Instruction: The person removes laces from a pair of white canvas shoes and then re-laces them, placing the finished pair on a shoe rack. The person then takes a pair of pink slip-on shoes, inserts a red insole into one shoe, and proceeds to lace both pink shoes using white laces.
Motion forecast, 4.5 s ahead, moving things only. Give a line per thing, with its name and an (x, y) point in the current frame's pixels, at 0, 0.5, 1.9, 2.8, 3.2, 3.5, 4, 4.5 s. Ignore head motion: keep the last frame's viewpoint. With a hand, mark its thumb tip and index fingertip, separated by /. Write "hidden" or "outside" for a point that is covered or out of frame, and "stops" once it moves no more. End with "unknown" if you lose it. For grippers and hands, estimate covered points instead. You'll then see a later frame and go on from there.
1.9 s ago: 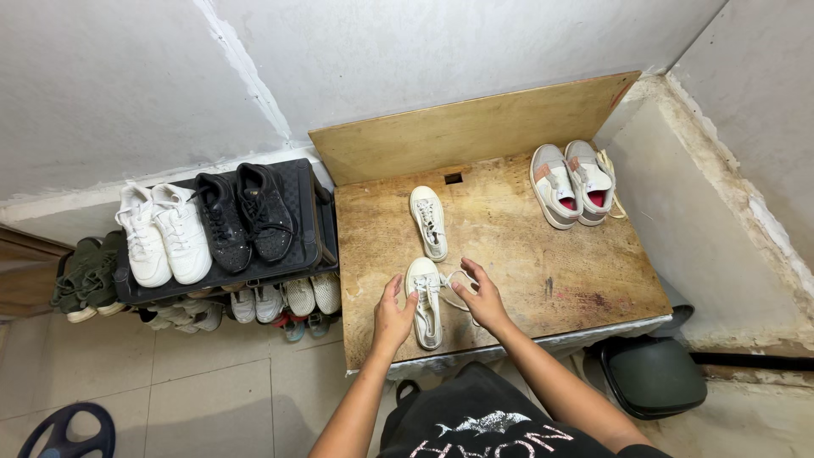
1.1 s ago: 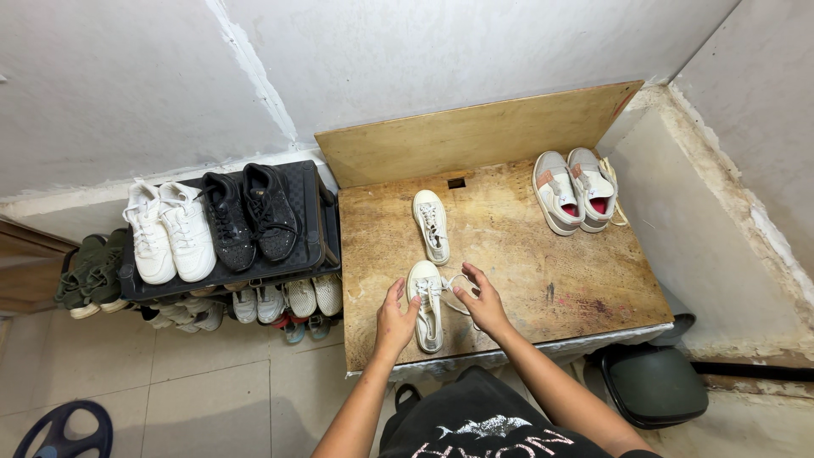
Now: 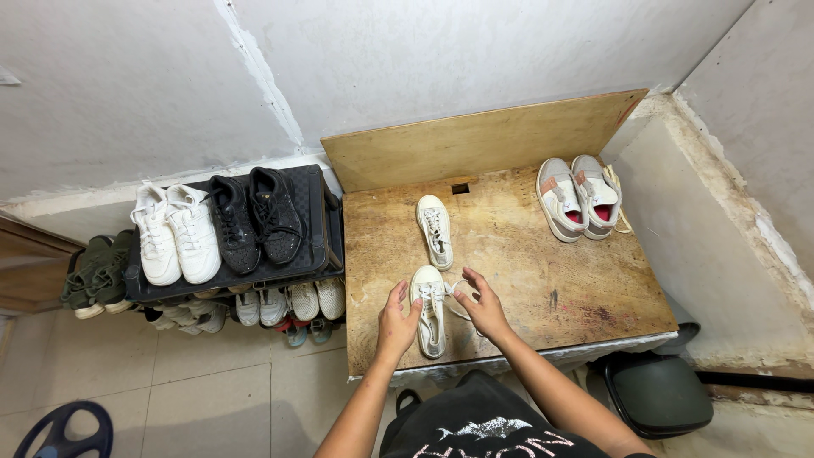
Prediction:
white shoelace: (444, 294) (444, 294) (444, 294) (435, 281) (428, 290) (438, 287) (426, 237) (437, 272)
left hand: (420, 300)/(403, 281) (419, 301)/(402, 281) (412, 304)/(396, 280) (424, 296)/(414, 285) (414, 301)/(412, 302) stops
right hand: (456, 293)/(465, 269) (457, 294)/(465, 271) (453, 293)/(458, 271) (438, 287)/(439, 276) (436, 292)/(432, 282) (441, 274)/(433, 278) (494, 196)/(479, 197) (445, 249)/(437, 250)

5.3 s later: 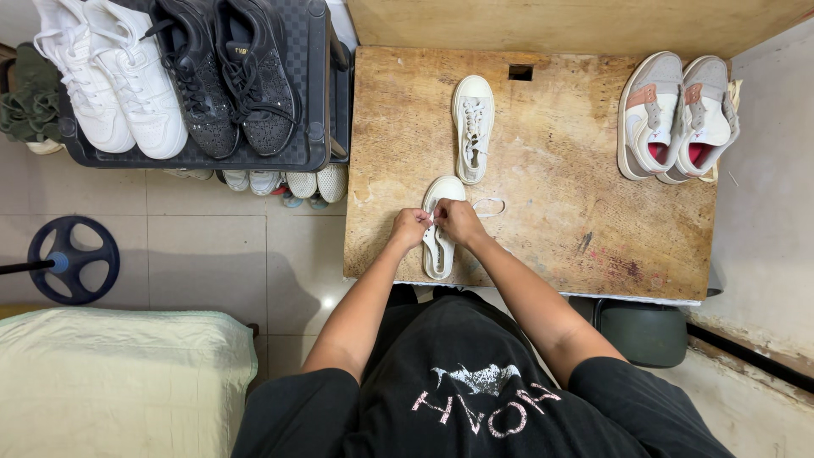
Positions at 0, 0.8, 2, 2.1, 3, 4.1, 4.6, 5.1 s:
left hand: (431, 221)/(429, 219) (425, 210)/(423, 209) (430, 161)/(430, 162) (404, 133)/(410, 132) (456, 221)/(456, 218) (435, 227)/(420, 208) (434, 229)/(427, 221) (434, 229)/(427, 226)
right hand: (439, 220)/(440, 214) (447, 225)/(449, 209) (449, 238)/(453, 225) (452, 235)/(456, 226) (463, 224)/(458, 224) (455, 227)/(457, 223) (483, 246)/(481, 249) (451, 220)/(452, 221)

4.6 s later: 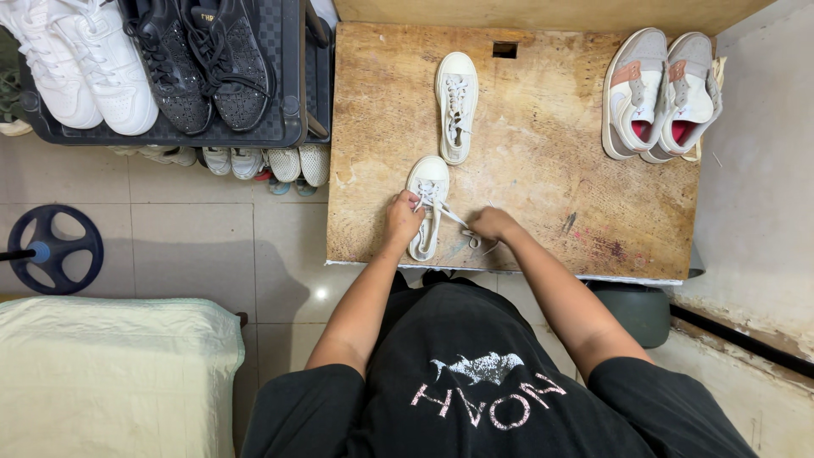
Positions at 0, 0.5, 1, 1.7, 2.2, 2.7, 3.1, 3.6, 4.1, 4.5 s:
white shoelace: (443, 206) (432, 197) (438, 201) (428, 200) (431, 198) (432, 198) (433, 197) (429, 196) (423, 177) (433, 177)
left hand: (421, 208)/(415, 200) (422, 209)/(414, 206) (420, 209)/(415, 206) (418, 209)/(416, 206) (418, 207)/(418, 207) (420, 207)/(420, 207) (421, 208)/(422, 207) (409, 193)/(411, 195) (392, 145)/(407, 158) (431, 131)/(430, 139)
right hand: (471, 226)/(470, 229) (439, 200)/(440, 201) (463, 174)/(468, 188) (427, 189)/(421, 182) (427, 207)/(428, 204) (430, 204)/(432, 203) (430, 202)/(434, 201) (429, 208)/(434, 196) (442, 209)/(456, 196) (451, 205)/(445, 203)

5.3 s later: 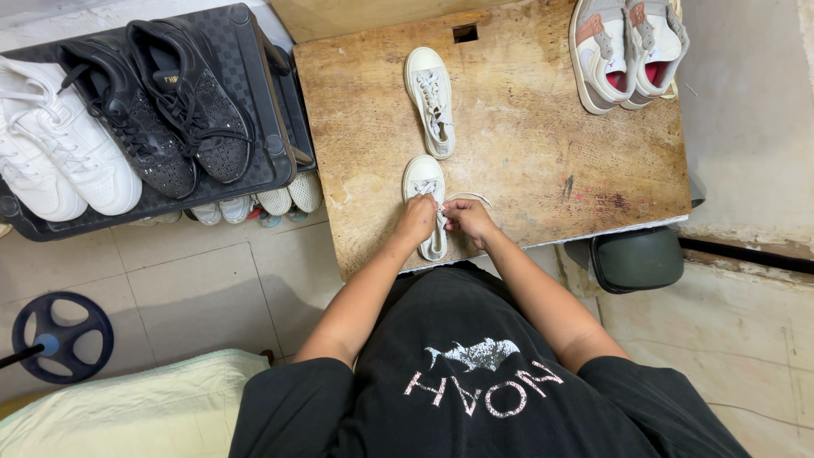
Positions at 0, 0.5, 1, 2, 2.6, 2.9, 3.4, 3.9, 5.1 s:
white shoelace: (432, 197) (434, 197) (453, 206) (438, 208) (438, 210) (429, 207) (445, 217) (447, 224) (429, 203)
left hand: (433, 207)/(432, 206) (441, 209)/(437, 207) (425, 209)/(429, 190) (432, 218)/(418, 210) (422, 226)/(416, 225) (424, 225)/(417, 226) (421, 224)/(417, 222) (419, 222)/(416, 218) (416, 222)/(419, 214)
right hand: (446, 211)/(441, 209) (448, 210)/(444, 210) (516, 187)/(518, 186) (457, 211)/(465, 212) (451, 207)/(450, 204) (437, 216)/(441, 217) (471, 192)/(458, 195) (488, 185)/(475, 180) (427, 219)/(432, 218)

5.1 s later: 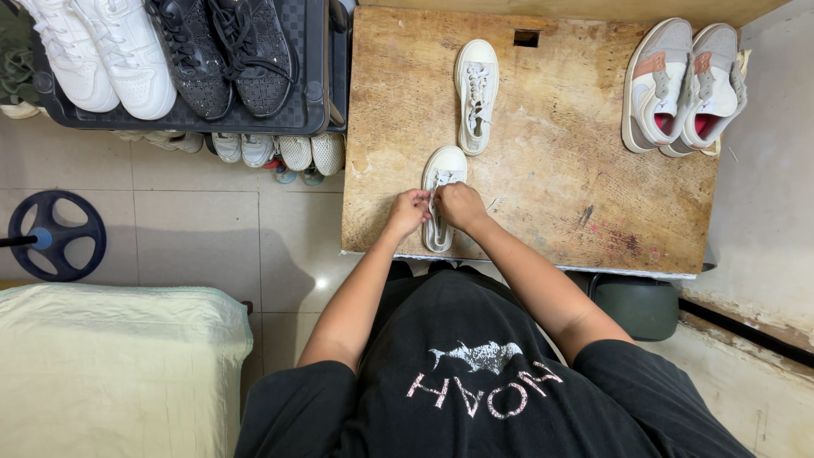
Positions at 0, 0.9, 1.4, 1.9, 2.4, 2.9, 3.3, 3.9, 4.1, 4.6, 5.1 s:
white shoelace: (443, 186) (443, 176) (453, 184) (458, 184) (460, 182) (465, 202) (459, 193) (456, 201) (457, 198) (466, 201) (497, 199)
left hand: (426, 203)/(430, 196) (423, 155)/(418, 155) (452, 170)/(457, 164) (459, 191)/(455, 191) (464, 197)/(461, 194) (454, 205)/(461, 181) (455, 211)/(444, 187) (452, 209)/(442, 206) (449, 207)/(442, 205) stops
right hand: (437, 200)/(442, 201) (451, 206)/(463, 202) (461, 200)/(457, 201) (465, 201)/(463, 203) (470, 202)/(465, 198) (518, 209)/(517, 209) (478, 208)/(474, 200) (482, 227)/(480, 226) (472, 205)/(469, 201) (480, 195)/(482, 204) (542, 165)/(535, 178)

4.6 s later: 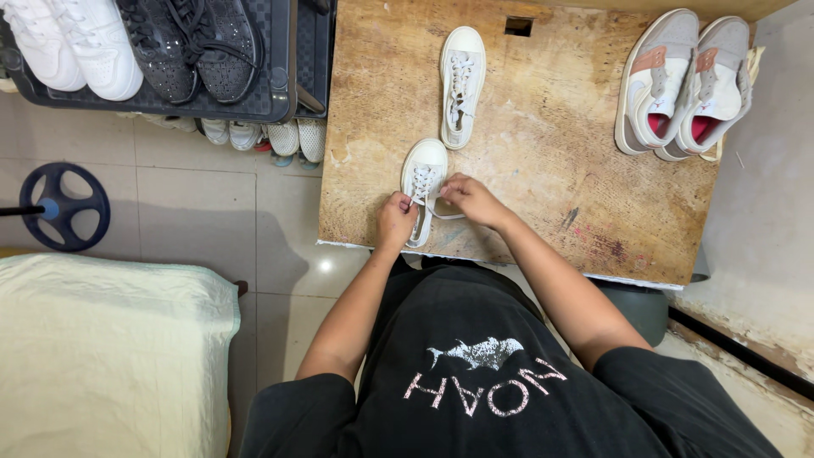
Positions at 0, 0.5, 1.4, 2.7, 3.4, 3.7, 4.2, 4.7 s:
white canvas shoe: (422, 192) (420, 188) (426, 182) (424, 183) (396, 182) (396, 182) (405, 175) (402, 183)
white shoelace: (429, 197) (432, 200) (427, 178) (401, 176) (411, 177) (405, 162) (396, 151) (400, 147)
left hand: (415, 204)/(408, 203) (412, 202)/(407, 198) (415, 196)/(414, 193) (357, 151)/(356, 150) (414, 174)/(416, 174) (417, 132)/(417, 132) (383, 121)/(386, 123) (397, 117)/(402, 113)
right hand: (443, 192)/(445, 200) (477, 165)/(473, 178) (421, 191)/(424, 189) (428, 211)/(447, 194) (431, 165)/(424, 166) (398, 195)/(401, 189) (391, 201)/(392, 187) (407, 203)/(418, 192)

